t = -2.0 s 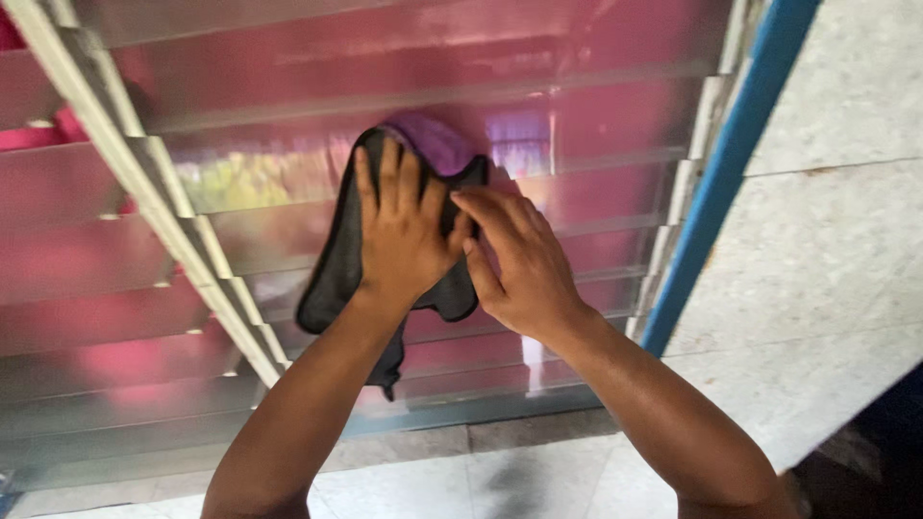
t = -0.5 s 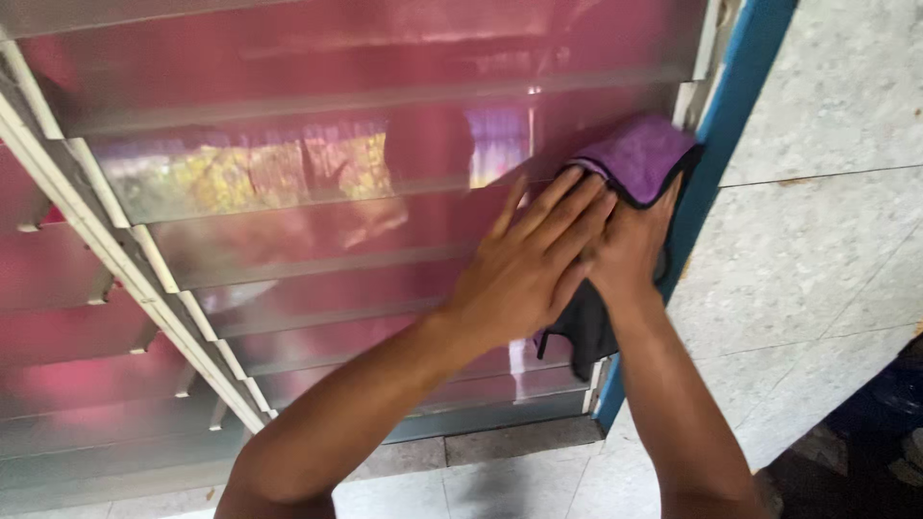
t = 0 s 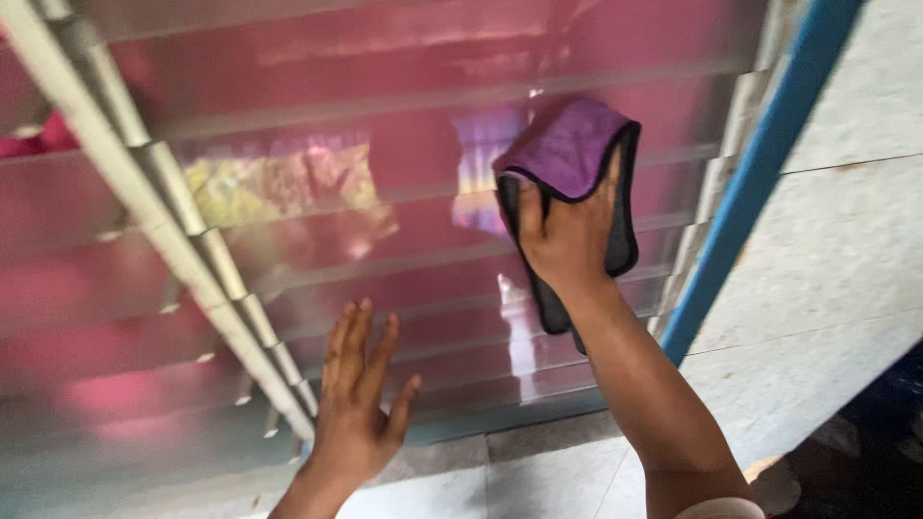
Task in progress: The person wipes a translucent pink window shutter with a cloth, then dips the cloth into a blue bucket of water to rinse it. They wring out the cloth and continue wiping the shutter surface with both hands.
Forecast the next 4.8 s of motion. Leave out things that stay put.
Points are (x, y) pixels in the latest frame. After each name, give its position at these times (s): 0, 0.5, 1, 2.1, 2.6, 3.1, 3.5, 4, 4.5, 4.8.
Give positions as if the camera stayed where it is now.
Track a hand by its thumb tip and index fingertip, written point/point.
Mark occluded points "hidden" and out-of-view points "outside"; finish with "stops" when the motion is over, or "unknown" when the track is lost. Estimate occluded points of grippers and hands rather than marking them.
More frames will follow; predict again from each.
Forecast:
purple and dark gray cloth: (568, 195) (401, 232) (372, 256) (355, 246) (339, 257) (349, 258) (356, 266) (363, 259) (325, 253) (336, 259)
left hand: (416, 382)/(395, 321) (347, 323)/(331, 273) (343, 230)/(320, 170) (310, 300)/(281, 241) (311, 304)/(284, 247) (307, 267)/(284, 201) (307, 191)/(296, 143) (297, 207)/(300, 166) (307, 176)/(286, 141) (321, 184)/(293, 147)
right hand: (526, 183)/(538, 155) (361, 223)/(363, 183) (362, 218)/(359, 188) (319, 223)/(289, 147) (310, 232)/(275, 159) (328, 228)/(285, 169) (351, 240)/(336, 178) (346, 231)/(323, 163) (372, 251)/(354, 194) (378, 264)/(361, 203)

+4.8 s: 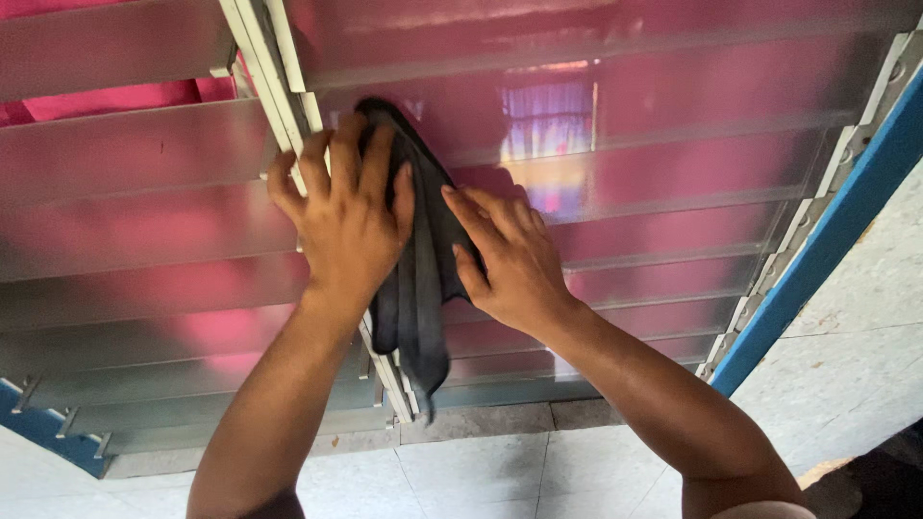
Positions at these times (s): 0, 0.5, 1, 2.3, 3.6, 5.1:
purple and dark gray cloth: (418, 245) (439, 257) (452, 250) (468, 269) (463, 269) (458, 256)
left hand: (406, 168)/(381, 129) (438, 179)/(401, 131) (457, 168)/(421, 111) (456, 180)/(416, 127) (440, 204)/(405, 146) (438, 187)/(403, 134)
right hand: (458, 250)/(446, 187) (472, 261)/(473, 227) (496, 251)/(493, 226) (520, 228)/(518, 212) (518, 230)/(513, 214) (505, 209)/(501, 193)

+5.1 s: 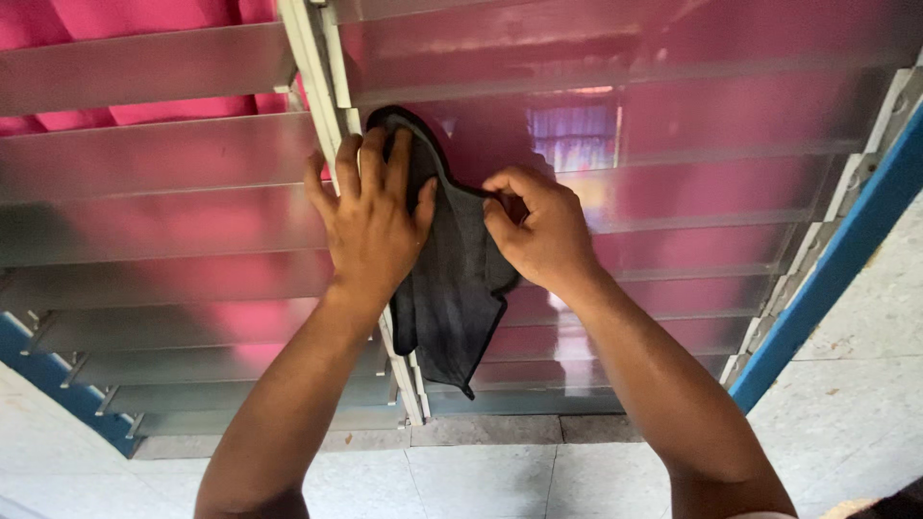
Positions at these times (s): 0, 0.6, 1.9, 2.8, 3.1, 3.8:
purple and dark gray cloth: (444, 252) (484, 272) (777, 275) (548, 289) (460, 298) (436, 322)
left hand: (429, 189)/(398, 141) (491, 206)/(441, 150) (801, 247)/(838, 182) (526, 264)/(517, 212) (445, 258)/(424, 209) (402, 331)/(377, 293)
right hand: (488, 211)/(486, 196) (550, 229)/(554, 216) (824, 281)/(826, 269) (597, 278)/(591, 271) (507, 273)/(503, 267) (433, 243)/(428, 242)

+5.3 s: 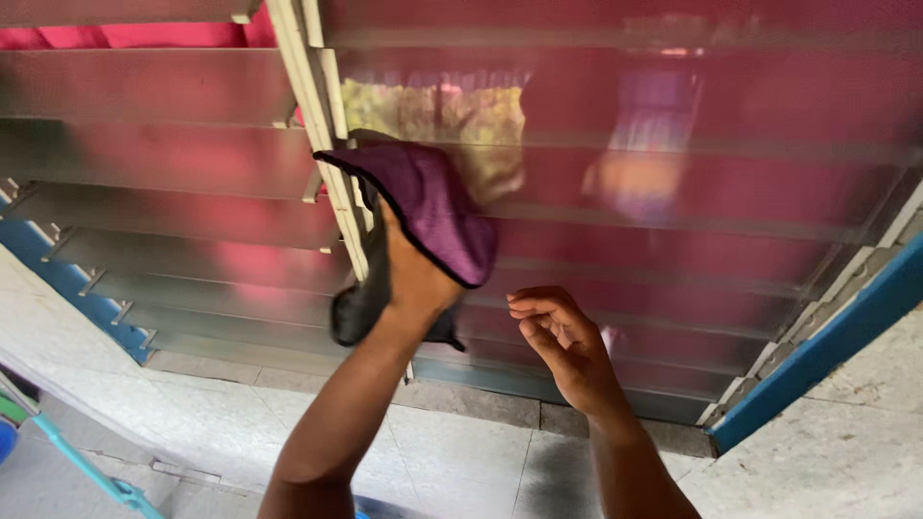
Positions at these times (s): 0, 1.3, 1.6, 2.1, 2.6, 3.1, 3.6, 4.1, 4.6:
purple and dark gray cloth: (411, 228) (586, 209) (697, 215) (736, 207) (669, 230) (600, 221) (412, 202) (426, 254) (410, 245)
left hand: (483, 236)/(450, 186) (650, 246)/(635, 192) (739, 247)/(734, 217) (719, 243)/(741, 201) (602, 280)/(600, 245) (521, 332)/(516, 278) (430, 343)/(415, 297) (412, 366)/(398, 330) (406, 373)/(403, 350)
right hand: (524, 324)/(512, 309) (642, 326)/(677, 267) (739, 321)/(803, 260) (740, 215)/(793, 161) (674, 218)/(701, 182) (564, 211)/(579, 182) (378, 205)/(371, 184) (411, 253)/(404, 240) (389, 245)/(380, 225)

